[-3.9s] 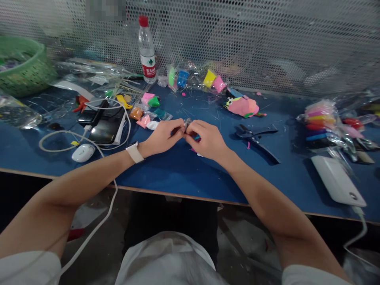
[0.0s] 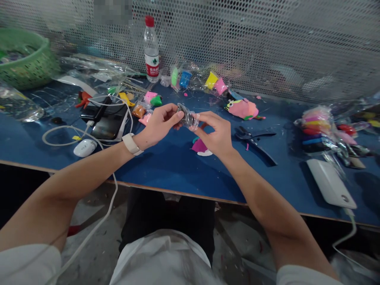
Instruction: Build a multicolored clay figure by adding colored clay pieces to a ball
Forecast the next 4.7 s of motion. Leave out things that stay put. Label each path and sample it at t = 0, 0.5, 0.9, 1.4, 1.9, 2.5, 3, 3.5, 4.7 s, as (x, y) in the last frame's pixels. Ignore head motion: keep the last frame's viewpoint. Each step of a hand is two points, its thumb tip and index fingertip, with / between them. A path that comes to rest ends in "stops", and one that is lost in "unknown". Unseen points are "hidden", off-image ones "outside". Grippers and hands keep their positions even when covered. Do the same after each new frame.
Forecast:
small clear bag of black clay: (187, 117) (187, 120) (187, 121) (186, 118) (182, 106) (186, 115) (186, 117) (184, 122) (186, 126)
piece of black clay: hidden hidden hidden hidden (231, 110) (208, 125) (208, 126) (206, 130) (207, 125)
left hand: (187, 112)/(177, 120) (191, 118)/(176, 126) (194, 123)/(182, 130) (191, 118)/(176, 124) (180, 107)/(170, 114) (188, 119)/(182, 117) (189, 124)/(181, 120) (191, 129)/(185, 127) (185, 126)/(185, 125)
right hand: (188, 126)/(187, 119) (189, 127)/(189, 122) (187, 130)/(190, 128) (195, 122)/(194, 124) (233, 96)/(223, 107) (190, 127)/(192, 109) (189, 127)/(190, 121) (190, 128)/(188, 124) (190, 123)/(194, 127)

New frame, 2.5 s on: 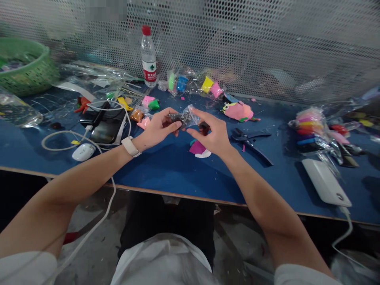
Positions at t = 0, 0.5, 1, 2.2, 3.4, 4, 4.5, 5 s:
small clear bag of black clay: (182, 118) (183, 121) (181, 125) (183, 129) (186, 134) (190, 131) (181, 107) (186, 108)
left hand: (184, 123)/(179, 120) (186, 127)/(178, 123) (187, 132)/(182, 130) (182, 129)/(182, 128) (179, 130)/(178, 132) (178, 129)/(176, 133) (174, 111)/(176, 115) (188, 143)/(197, 132)
right hand: (187, 130)/(188, 112) (185, 130)/(187, 124) (186, 131)/(185, 127) (187, 126)/(190, 130) (188, 127)/(189, 131) (192, 122)/(193, 126) (204, 114)/(199, 118) (189, 136)/(185, 108)

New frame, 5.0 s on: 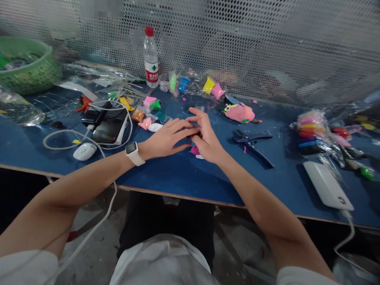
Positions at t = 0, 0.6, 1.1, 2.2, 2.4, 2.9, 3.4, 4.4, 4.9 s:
small clear bag of black clay: (187, 109) (192, 110) (192, 103) (176, 107) stops
piece of black clay: hidden hidden hidden hidden (188, 139) hidden hidden hidden (198, 141)
left hand: (190, 144)/(199, 133) (191, 141)/(188, 138) (190, 145)/(182, 143) (199, 139)/(194, 145) (199, 144)/(193, 147) (198, 150)/(195, 148) (197, 147)/(194, 147) (199, 155)/(191, 156) (198, 141)/(195, 146)
right hand: (190, 137)/(187, 109) (194, 117)/(194, 113) (191, 110)/(190, 101) (194, 141)/(188, 137) (189, 146)/(184, 140) (191, 144)/(184, 140) (193, 142)/(186, 141) (186, 148)/(179, 148) (190, 144)/(189, 134)

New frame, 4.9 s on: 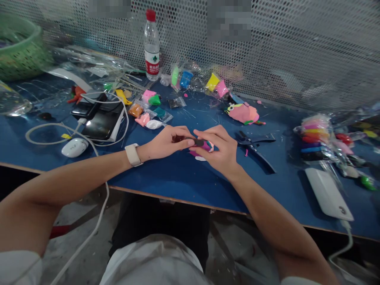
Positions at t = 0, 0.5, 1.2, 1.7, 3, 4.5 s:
piece of black clay: (198, 142) (194, 140) (192, 136) (191, 138) (190, 140) (189, 149)
left hand: (199, 143)/(195, 147) (198, 143)/(192, 146) (197, 142)/(197, 135) (195, 142)/(197, 137) (190, 146)/(199, 138) (188, 151)/(190, 150)
right hand: (190, 145)/(189, 135) (192, 144)/(190, 138) (193, 139)/(194, 135) (191, 144)/(193, 140) (194, 139)/(195, 146) (194, 156)/(195, 151)

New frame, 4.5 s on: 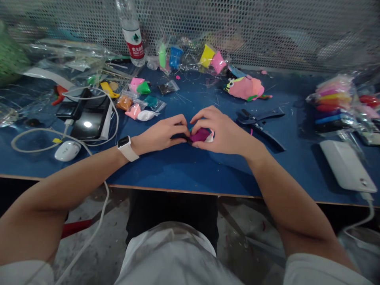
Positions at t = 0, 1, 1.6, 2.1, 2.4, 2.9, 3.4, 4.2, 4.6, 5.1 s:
left hand: (186, 139)/(187, 138) (184, 134)/(186, 134) (183, 132)/(185, 134) (188, 134)/(188, 134) (190, 142)/(190, 137) (186, 133)/(190, 130) (187, 138)/(189, 133) (181, 145)/(185, 145) stops
right hand: (192, 144)/(193, 139) (192, 149)/(193, 140) (191, 147)/(189, 134) (191, 149)/(187, 131) stops

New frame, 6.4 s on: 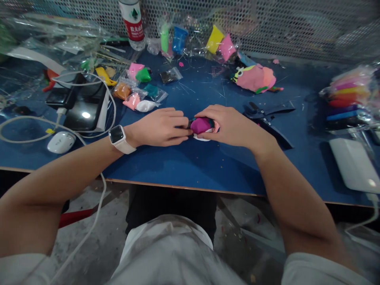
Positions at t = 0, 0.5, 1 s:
piece of black clay: (190, 127) (189, 132) (188, 134)
left hand: (185, 136)/(188, 136) (182, 126)/(188, 128) (176, 131)/(185, 135)
right hand: (197, 135)/(192, 122) (200, 138)/(187, 125) (190, 141)/(186, 127)

